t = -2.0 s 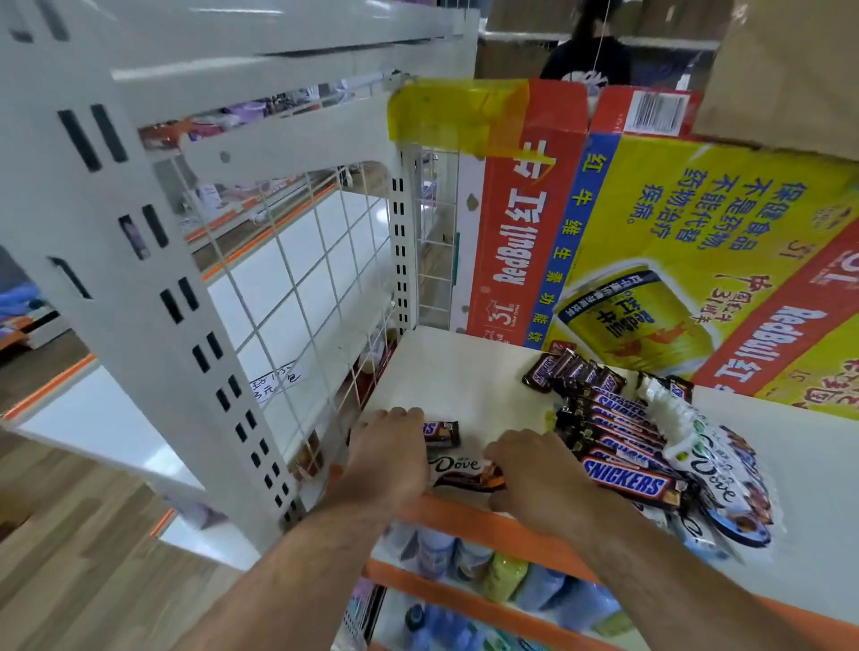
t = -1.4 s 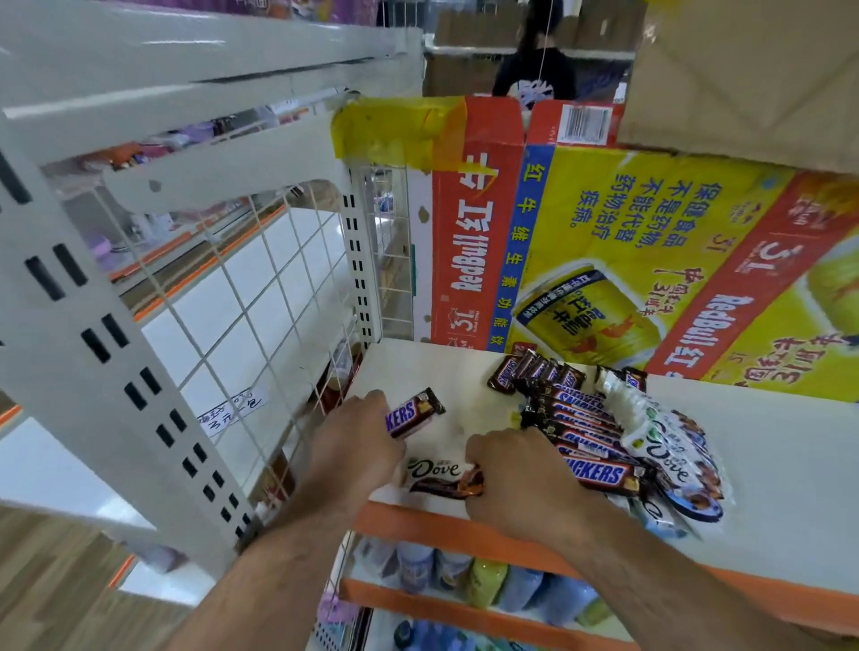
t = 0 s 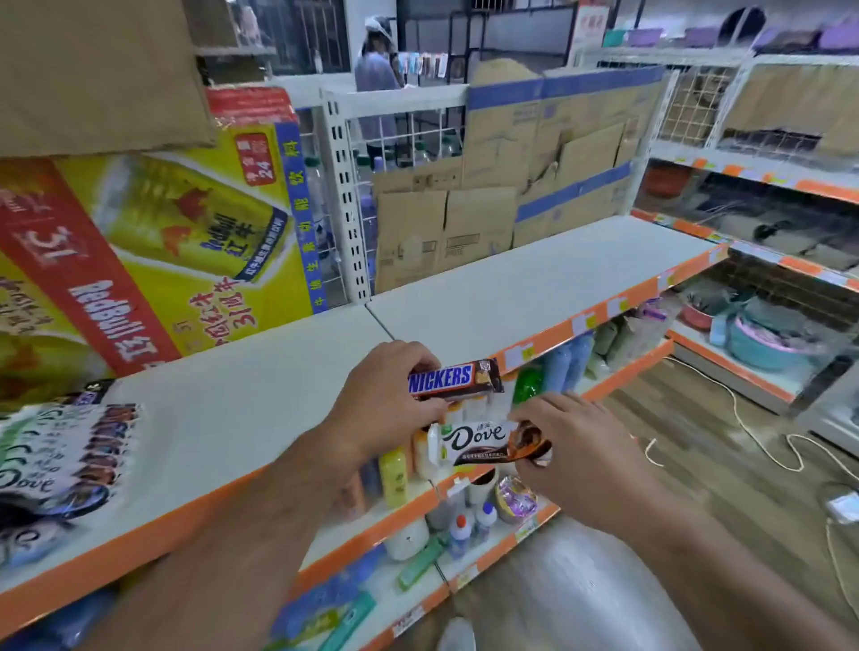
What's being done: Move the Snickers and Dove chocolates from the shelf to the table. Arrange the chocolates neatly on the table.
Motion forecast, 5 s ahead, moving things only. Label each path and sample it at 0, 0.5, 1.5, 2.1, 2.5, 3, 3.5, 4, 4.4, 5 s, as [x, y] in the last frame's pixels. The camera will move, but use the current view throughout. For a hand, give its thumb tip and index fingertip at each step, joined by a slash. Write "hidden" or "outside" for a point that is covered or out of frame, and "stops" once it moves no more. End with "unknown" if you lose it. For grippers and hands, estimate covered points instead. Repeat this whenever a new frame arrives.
Snickers bar: [443, 381] [569, 273] [650, 225] [586, 231] [578, 236] stops
white and brown Dove bar: [489, 442] [598, 320] [695, 241] [649, 224] [644, 223] [615, 225] stops
left hand: [447, 404]/[441, 373] [565, 295]/[564, 272] [650, 237]/[644, 220] [588, 237]/[584, 228] [579, 237]/[574, 229] [619, 245]/[606, 242] [619, 243]/[605, 241] [629, 244]/[606, 237] [618, 276]/[584, 264] [499, 387]/[457, 384]
right hand: [525, 463]/[511, 428] [624, 340]/[615, 319] [710, 251]/[697, 241] [662, 229]/[650, 223] [654, 227]/[643, 221] [627, 227]/[612, 223] [618, 227]/[607, 225] [643, 238]/[636, 237] [629, 277]/[603, 263] [508, 369]/[477, 361]

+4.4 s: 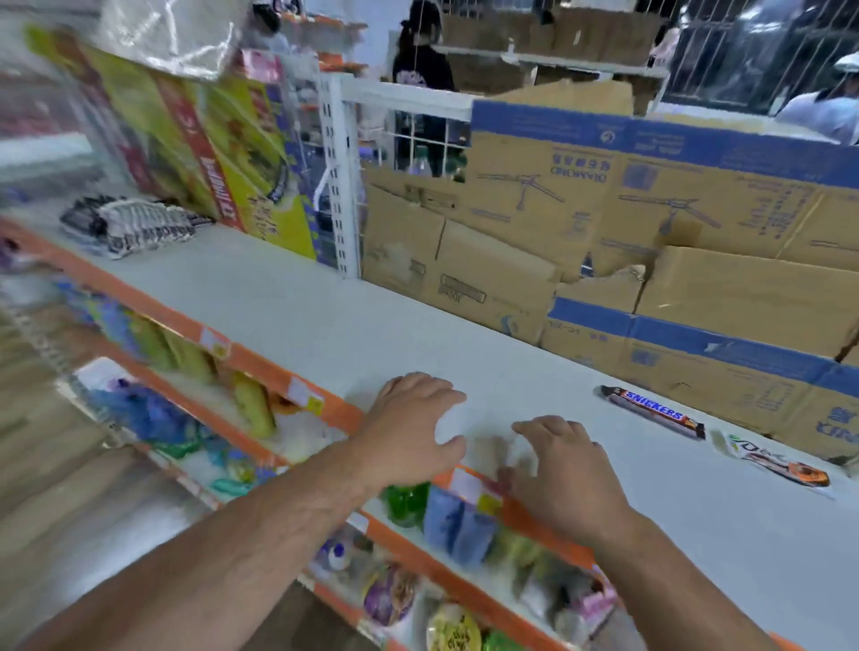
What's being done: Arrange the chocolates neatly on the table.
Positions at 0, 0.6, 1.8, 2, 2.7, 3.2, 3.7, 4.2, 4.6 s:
Snickers bar: hidden hidden [95, 223] [95, 223] [97, 213] [144, 228] [243, 293] [420, 351] [557, 375]
white and blue Dove bar: hidden hidden [121, 225] [121, 225] [125, 224] [161, 257] [249, 343] [412, 408] [539, 426]
left hand: [463, 437]/[467, 390] [157, 343]/[162, 318] [56, 226]/[86, 214] [70, 229]/[90, 213] [78, 213]/[94, 200] [122, 227]/[137, 212] [217, 298]/[237, 272] [394, 355]/[415, 334] [534, 378]/[550, 358]
right hand: [499, 466]/[507, 422] [197, 350]/[208, 329] [81, 227]/[116, 225] [79, 235]/[116, 227] [111, 232]/[129, 223] [153, 276]/[168, 256] [244, 382]/[259, 346] [411, 457]/[430, 418] [551, 472]/[565, 438]

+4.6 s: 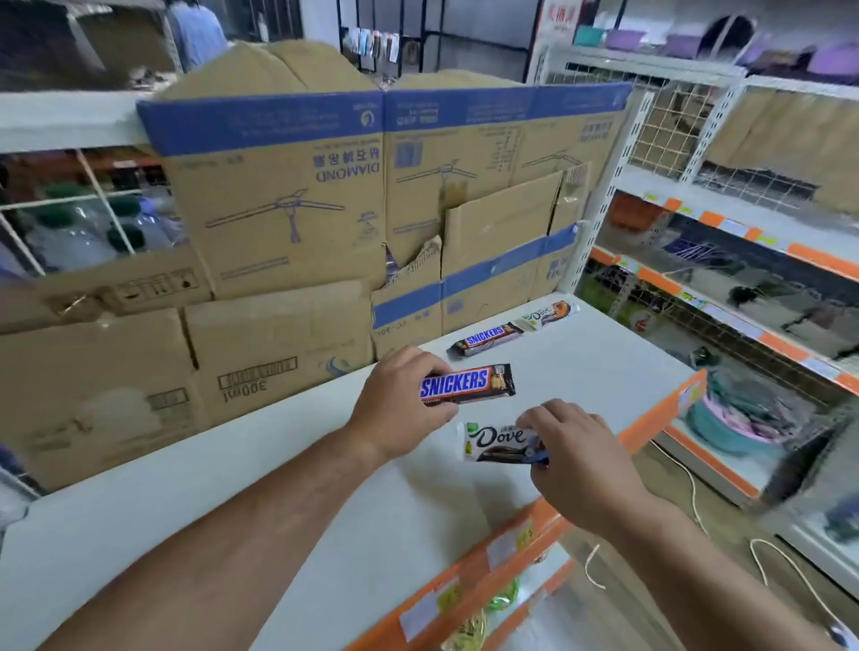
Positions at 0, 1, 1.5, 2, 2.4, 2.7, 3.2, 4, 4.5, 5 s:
Snickers bar: [459, 385] [496, 338] stops
white and blue Dove bar: [507, 443] [567, 360] [556, 325] stops
left hand: [453, 407]/[448, 377] [500, 351]/[494, 329] [558, 378]/[547, 362] [556, 376]/[547, 361] [555, 375]/[546, 360] [555, 376]/[546, 360] [544, 392]/[514, 366] outside unknown
right hand: [543, 465]/[520, 430] [600, 361]/[574, 349] [585, 332]/[566, 317] [578, 325]/[553, 316] [574, 323]/[551, 314] [577, 325]/[554, 313] [576, 391]/[554, 369] outside unknown

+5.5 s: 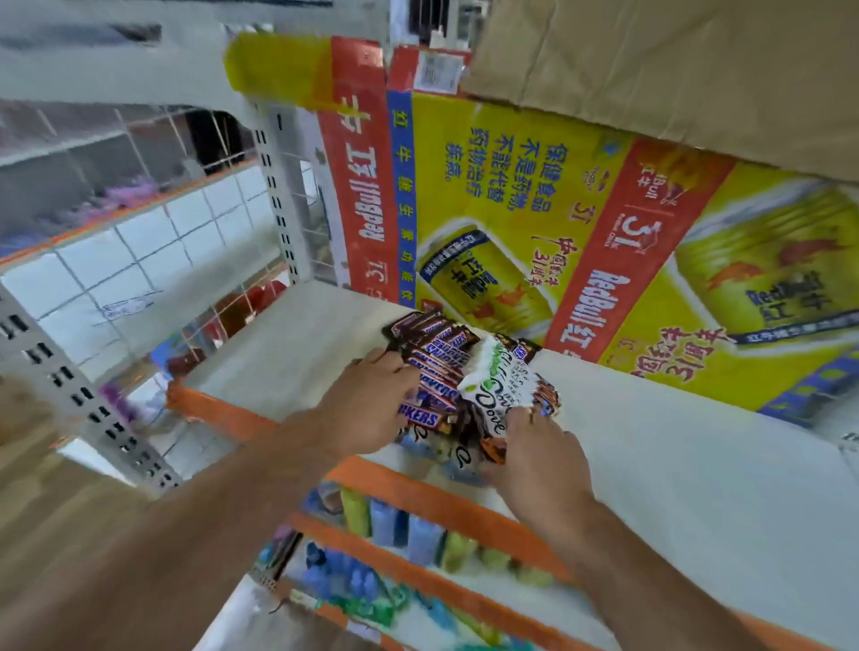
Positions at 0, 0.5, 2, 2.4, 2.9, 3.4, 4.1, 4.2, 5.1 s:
Snickers bar: [427, 389] [428, 389] outside outside outside outside outside outside outside
white and brown Dove bar: [489, 416] [518, 423] outside outside outside outside outside outside outside
left hand: [406, 417]/[410, 394] [427, 397]/[429, 379] outside outside outside outside outside outside outside
right hand: [469, 459]/[508, 429] [516, 467]/[539, 446] outside outside outside outside outside outside outside

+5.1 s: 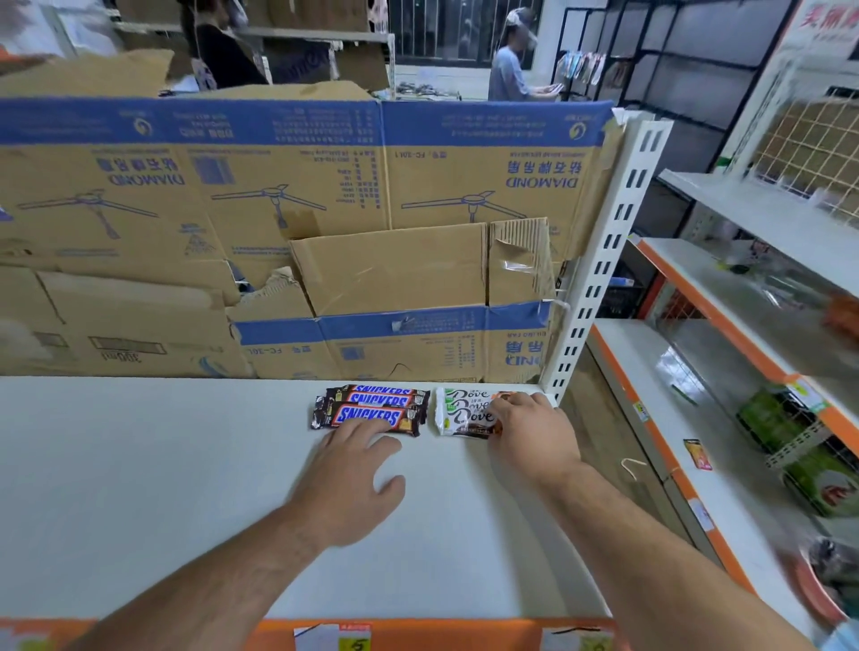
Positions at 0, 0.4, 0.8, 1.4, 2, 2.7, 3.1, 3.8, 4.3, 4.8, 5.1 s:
left hand: [399, 477]/[399, 451] [395, 480]/[390, 450] [268, 497]/[264, 446] outside outside outside outside outside outside outside outside
right hand: [502, 433]/[495, 421] [483, 459]/[484, 440] [324, 511]/[331, 464] outside outside outside outside outside outside outside outside

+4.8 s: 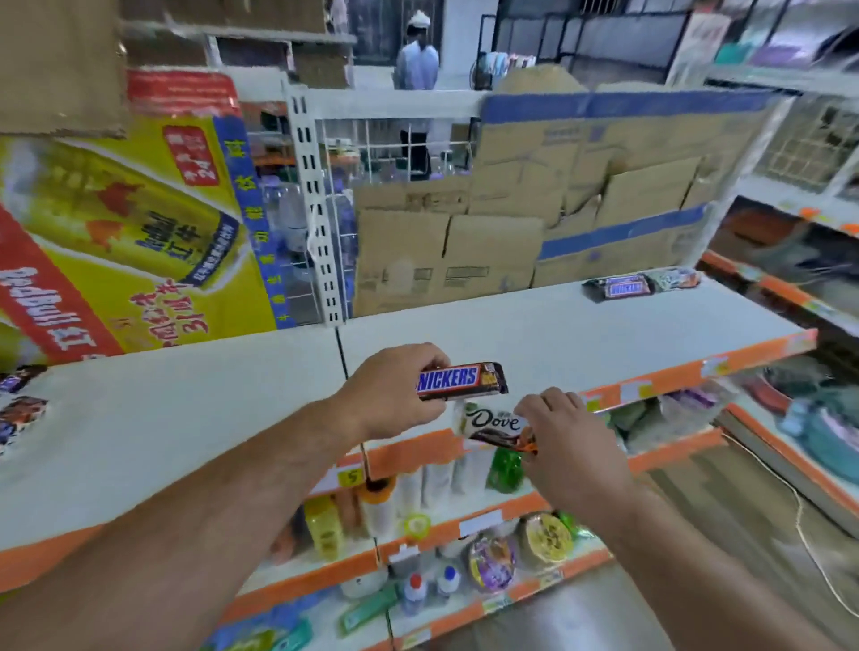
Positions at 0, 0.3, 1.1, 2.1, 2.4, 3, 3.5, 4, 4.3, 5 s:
Snickers bar: [451, 381] [550, 340] [630, 291] [613, 292] [618, 289] [613, 292] [613, 292] [613, 292] [613, 292] hidden
white and brown Dove bar: [495, 425] [581, 380] [654, 315] [681, 299] [683, 291] [680, 284] [672, 279] [674, 280] [674, 280] hidden
left hand: [441, 403]/[449, 369] [542, 354]/[550, 334] [632, 294]/[631, 280] [627, 291]/[621, 276] [650, 300]/[643, 288] [670, 306]/[660, 299] [667, 309]/[660, 299] [669, 310]/[653, 300] [662, 310]/[628, 295] [439, 416]/[392, 389]
right hand: [540, 455]/[523, 423] [612, 407]/[601, 380] [685, 326]/[672, 315] [705, 304]/[687, 296] [709, 297]/[688, 288] [696, 292]/[684, 285] [688, 282]/[676, 283] [698, 300]/[689, 291] [684, 316]/[669, 305] [483, 410]/[451, 371]

